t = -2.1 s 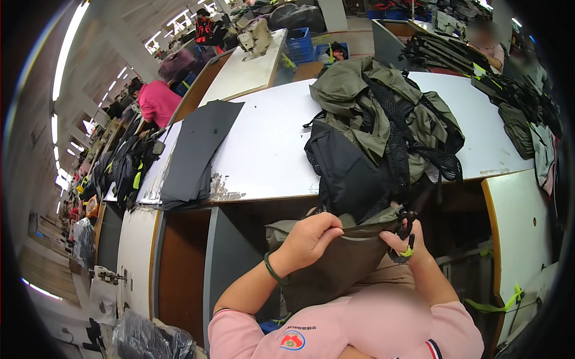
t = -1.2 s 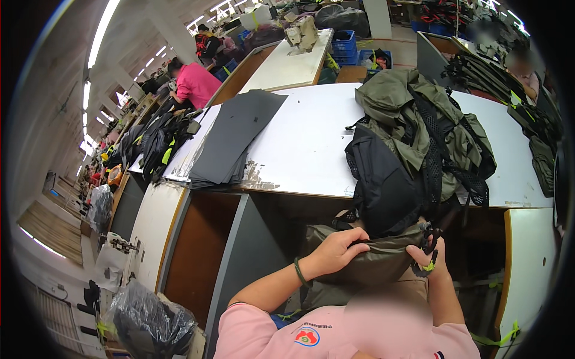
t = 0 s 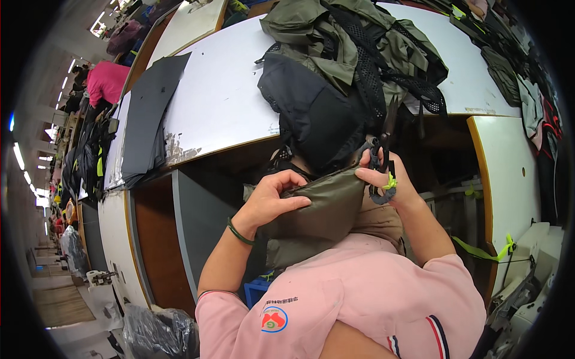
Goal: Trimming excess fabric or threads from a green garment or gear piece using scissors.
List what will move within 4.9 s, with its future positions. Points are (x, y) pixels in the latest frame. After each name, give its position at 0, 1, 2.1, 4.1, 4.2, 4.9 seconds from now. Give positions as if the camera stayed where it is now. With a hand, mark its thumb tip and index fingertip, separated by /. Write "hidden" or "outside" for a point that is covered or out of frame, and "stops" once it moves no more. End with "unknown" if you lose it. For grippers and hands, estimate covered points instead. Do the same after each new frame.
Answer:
black-handled scissors with neon ribbon: (385, 162) (358, 169) (376, 172) (360, 176) (362, 176) (352, 192)
olive green fabric bag piece: (319, 211) (312, 221) (317, 224) (314, 223) (316, 222) (316, 230)
left hand: (309, 202)/(307, 190) (324, 208)/(335, 191) (306, 215)/(329, 195) (319, 211)/(326, 192) (320, 211)/(326, 193) (327, 218)/(333, 201)
right hand: (359, 175)/(365, 165) (351, 184)/(355, 169) (400, 165)/(400, 154) (379, 197)/(388, 169) (379, 198)/(388, 170) (373, 209)/(383, 178)

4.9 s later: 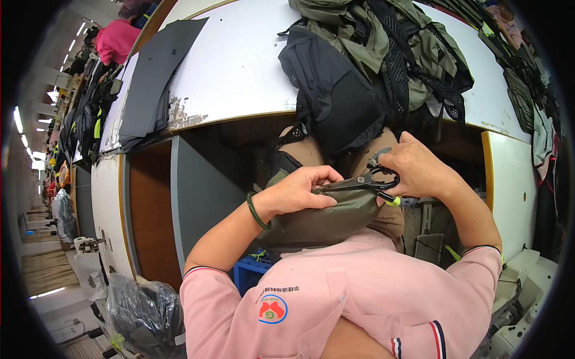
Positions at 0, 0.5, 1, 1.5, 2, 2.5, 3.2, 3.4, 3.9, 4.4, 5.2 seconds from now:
black-handled scissors with neon ribbon: (365, 181) (383, 159) (378, 174) (377, 195) (397, 194) (394, 201) (386, 185) (369, 196) (387, 196) (386, 197) (363, 202)
olive green fabric bag piece: (323, 215) (326, 217) (314, 223) (318, 188) (325, 193) (329, 194) (333, 199) (326, 203) (321, 201) (323, 201) (317, 202)
left hand: (337, 205)/(345, 188) (342, 203)/(348, 183) (338, 206)/(327, 193) (310, 196)/(305, 196) (306, 201)/(301, 202) (307, 202)/(304, 203) (323, 198)/(317, 197) (318, 198)/(311, 192) (290, 213)/(289, 203) (290, 212)/(296, 208) (292, 215)/(296, 217)
right hand: (384, 203)/(399, 173) (380, 192)/(392, 168) (378, 197)/(384, 189) (367, 222)/(377, 203) (402, 210)/(417, 188) (405, 207)/(418, 193) (377, 209)/(393, 188) (370, 207)/(381, 197) (386, 202)/(396, 194) (391, 205)/(398, 198) (375, 202)/(386, 191)

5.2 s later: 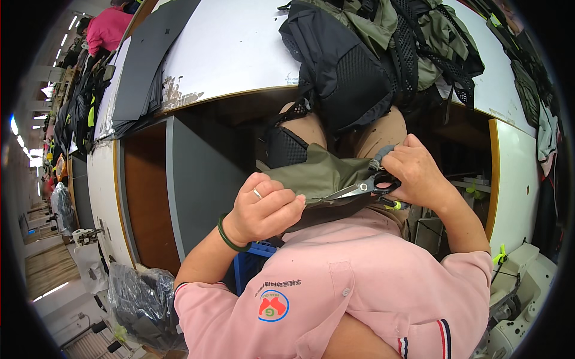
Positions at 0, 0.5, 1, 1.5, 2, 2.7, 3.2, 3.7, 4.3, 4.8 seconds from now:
black-handled scissors with neon ribbon: (370, 185) (396, 144) (335, 175) (387, 170) (374, 183) (360, 159) (385, 170) (376, 181) (377, 178) (375, 164)
olive green fabric bag piece: (323, 184) (333, 185) (312, 181) (333, 181) (333, 178) (319, 195) (330, 189) (332, 191) (333, 190) (328, 193)
left hand: (295, 199)/(300, 201) (302, 198)/(307, 198) (312, 199)/(317, 199) (301, 192)/(307, 194) (305, 194)/(312, 195) (319, 194)/(317, 185) (313, 197)/(332, 180) (312, 198)/(329, 181) (316, 199)/(332, 182) (330, 199)/(341, 181)
right hand: (383, 185)/(395, 174) (364, 184)/(385, 167) (333, 206)/(340, 188) (382, 195)/(397, 173) (385, 190)/(399, 174) (344, 192)/(349, 176) (384, 199)/(396, 170) (381, 209)/(397, 180) (385, 197)/(405, 174) (360, 196)/(372, 175)

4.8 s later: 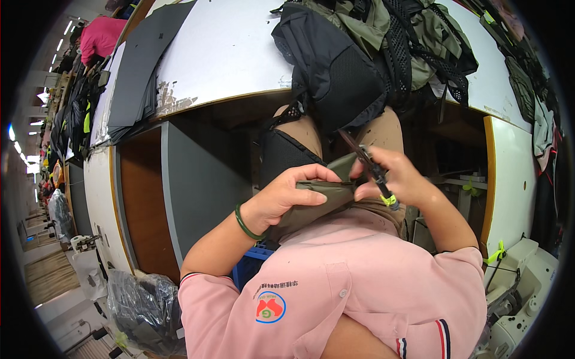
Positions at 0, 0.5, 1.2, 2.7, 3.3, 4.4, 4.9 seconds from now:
black-handled scissors with neon ribbon: (370, 165) (377, 165) (377, 174) (367, 164) (371, 167) (330, 156) (318, 198)
olive green fabric bag piece: (323, 196) (327, 189) (330, 189) (327, 190) (330, 189) (346, 83) (331, 110)
left hand: (325, 202)/(337, 183) (314, 198)/(318, 178) (316, 201)/(319, 180) (326, 196)/(322, 177) (325, 200)/(325, 182) (238, 112)/(237, 102) (297, 70)/(306, 53)
right hand: (355, 198)/(368, 177) (377, 188)/(395, 165) (380, 194)/(395, 174) (377, 186)/(394, 163) (376, 195)/(392, 171) (331, 177)/(331, 159) (321, 211)/(320, 193)

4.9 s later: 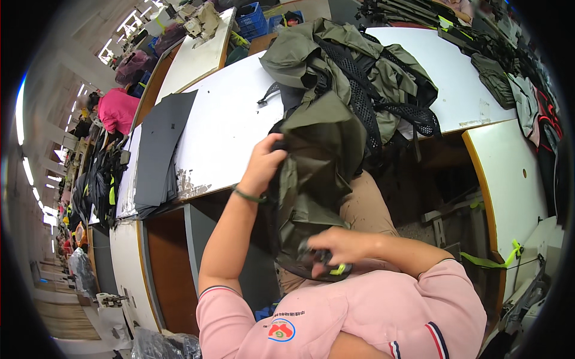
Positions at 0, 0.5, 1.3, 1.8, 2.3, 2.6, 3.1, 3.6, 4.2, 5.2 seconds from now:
black-handled scissors with neon ribbon: (316, 255) (328, 177) (364, 155) (379, 164) (347, 182) (351, 194) (345, 209) (347, 199) (348, 201) (347, 218)
olive green fabric bag piece: (314, 184) (278, 211) (301, 206) (297, 238) (299, 243) (296, 247) (296, 249) (297, 251) (297, 250) (296, 239)
left hand: (284, 156)/(289, 139) (222, 210)/(230, 194) (288, 194)/(288, 179) (291, 205)/(290, 208) (297, 228)/(294, 223) (300, 233)/(297, 225) (306, 234)/(305, 227) (307, 238)/(306, 228) (302, 231)/(304, 222) (291, 242)/(291, 245)
right hand: (320, 265)/(317, 251) (311, 192)/(318, 183) (343, 189)/(350, 176) (355, 182)/(363, 175) (334, 211)/(339, 199) (348, 209)/(356, 191) (361, 219)/(365, 194) (349, 224)/(364, 200) (363, 188)/(370, 182) (343, 242)/(344, 224)

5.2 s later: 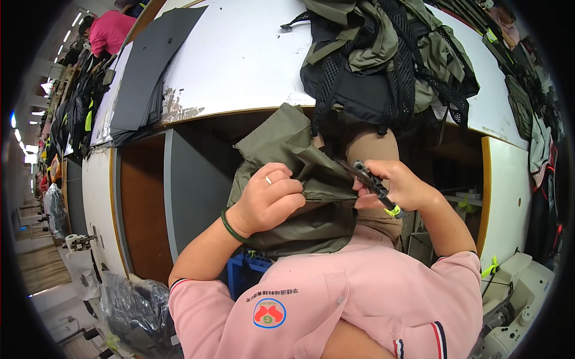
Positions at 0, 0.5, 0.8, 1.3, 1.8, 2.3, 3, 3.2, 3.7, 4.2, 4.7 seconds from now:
black-handled scissors with neon ribbon: (369, 181) (370, 182) (371, 184) (370, 184) (366, 184) (366, 188) (388, 170) (389, 180) (386, 193) (400, 186) (408, 203)
olive green fabric bag piece: (305, 193) (307, 203) (307, 204) (307, 206) (307, 206) (307, 207) (310, 197) (312, 197) (315, 199) (308, 197) (318, 189)
left hand: (297, 196)/(300, 200) (304, 191)/(300, 196) (305, 193)/(301, 197) (305, 193)/(301, 198) (305, 196)/(303, 200) (306, 196)/(304, 199) (301, 208)/(316, 206) (298, 214)/(312, 209) (296, 210)/(313, 207) (285, 180)/(285, 167) (279, 181)/(282, 181)
right hand: (359, 208)/(363, 187) (386, 174)/(398, 167) (394, 172)/(403, 167) (388, 175)/(401, 168) (385, 176)/(395, 170) (384, 179)/(396, 173) (388, 183)/(406, 174) (388, 194)/(407, 183) (371, 214)/(385, 198) (383, 207)/(385, 190) (405, 212)/(402, 199)

